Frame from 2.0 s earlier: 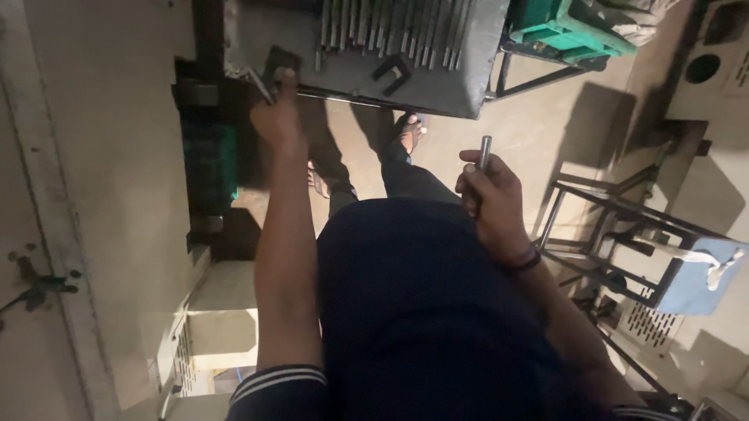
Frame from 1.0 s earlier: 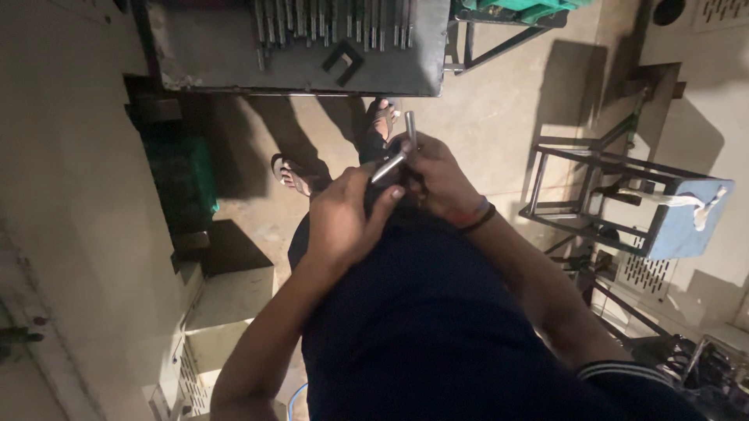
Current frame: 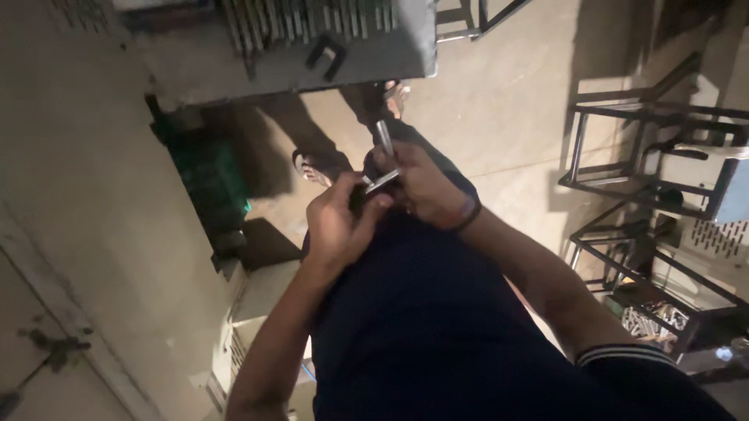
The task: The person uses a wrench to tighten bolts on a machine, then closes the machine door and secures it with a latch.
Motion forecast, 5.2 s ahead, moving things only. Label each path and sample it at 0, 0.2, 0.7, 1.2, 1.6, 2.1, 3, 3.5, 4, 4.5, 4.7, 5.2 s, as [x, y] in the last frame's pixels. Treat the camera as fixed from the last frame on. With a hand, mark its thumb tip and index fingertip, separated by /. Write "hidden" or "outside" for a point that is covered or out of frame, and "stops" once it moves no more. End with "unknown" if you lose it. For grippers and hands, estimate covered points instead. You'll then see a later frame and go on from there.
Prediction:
shiny steel rod: [382, 181] [375, 186] outside hidden hidden hidden hidden hidden hidden hidden hidden hidden
shiny steel rod: [385, 139] [410, 103] [547, 13] outside [449, 13] [229, 121] [336, 174] [380, 114] [436, 52] outside outside hidden
dark U-shaped snap gauge: [377, 171] [397, 142] [526, 40] [532, 5] [451, 59] [351, 124] [329, 163] [373, 103] [417, 34] outside outside [533, 11]
left hand: [379, 195]/[366, 185] [399, 155]/[378, 169] outside outside [456, 9]/[450, 1] [249, 135]/[264, 122] [316, 200]/[315, 180] [364, 140]/[358, 121] [423, 74]/[405, 68] outside outside outside
right hand: [377, 151]/[378, 178] [403, 119]/[396, 142] [535, 18]/[519, 43] outside/[528, 4] [444, 54]/outside [362, 120]/[345, 102] [334, 170]/[308, 157] [373, 105]/[350, 92] [422, 17]/[395, 20] outside outside [548, 1]/outside

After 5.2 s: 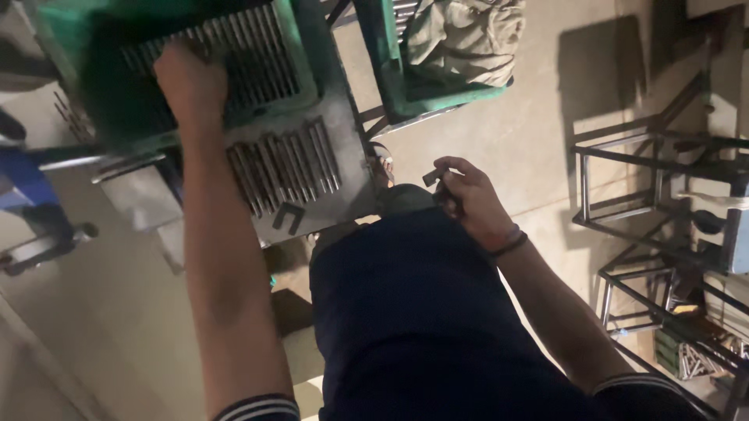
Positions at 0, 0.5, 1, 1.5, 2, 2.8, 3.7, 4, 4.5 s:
dark U-shaped snap gauge: [437, 181] [322, 230] [195, 252] [184, 237] stops
dark U-shaped snap gauge: [288, 218] [288, 218] [290, 213] [293, 213] [303, 225] [228, 238] [214, 212] stops
shiny steel rod: hidden hidden hidden hidden hidden [295, 199] [322, 166] [353, 130] [338, 156]
left hand: [209, 47]/[197, 42] [322, 241]/[322, 235] [187, 255]/[184, 246] [214, 272]/[198, 265] [293, 264]/[284, 256] [212, 256]/[207, 251] [304, 342]/[307, 350] [323, 352]/[321, 352] [348, 360]/[346, 360]
right hand: [445, 175]/[434, 166] [332, 239]/[328, 220] [313, 236]/[286, 227] [309, 230]/[292, 226] [303, 235]/[294, 210] [284, 281]/[279, 255] [348, 168]/[353, 163] [358, 131]/[360, 110] [336, 150]/[343, 150]

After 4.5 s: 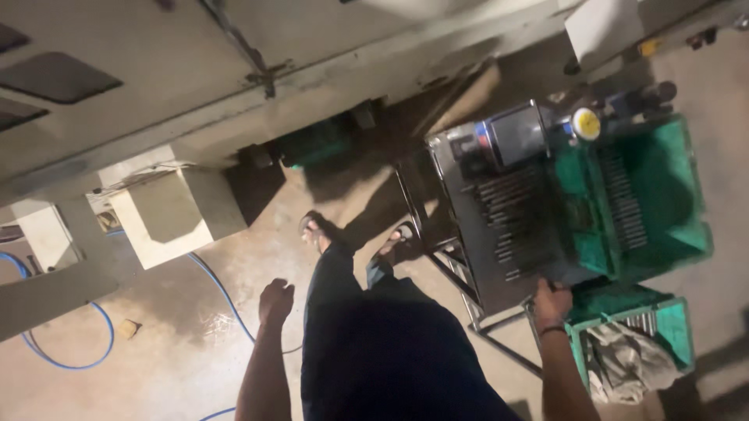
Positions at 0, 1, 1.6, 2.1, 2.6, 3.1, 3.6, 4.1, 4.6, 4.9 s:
shiny steel rod: [550, 284] [410, 233] [264, 43] hidden hidden hidden hidden hidden hidden hidden
white sliding machine door with windows: [105, 58] [105, 58] [105, 58] [105, 58] [105, 58] [105, 58] [105, 58] [105, 58] [105, 58] outside
metal door latch: [264, 77] [264, 77] [264, 77] [252, 83] [261, 81] [263, 89] [266, 90] [265, 90] [266, 92] [258, 101]
left hand: [291, 283]/[284, 278] [252, 268]/[245, 266] [141, 6]/outside [193, 4]/outside [218, 6]/outside [217, 11]/outside [218, 14]/outside [215, 15]/outside [225, 12]/outside outside
right hand: [541, 276]/[539, 281] [393, 231]/[399, 221] [251, 52]/[243, 54] [236, 69]/[231, 68] [248, 75]/[234, 58] [235, 71]/[221, 27] [240, 77]/[231, 34] [243, 81]/[234, 43] [271, 38]/[240, 38] [246, 7]/[218, 11]

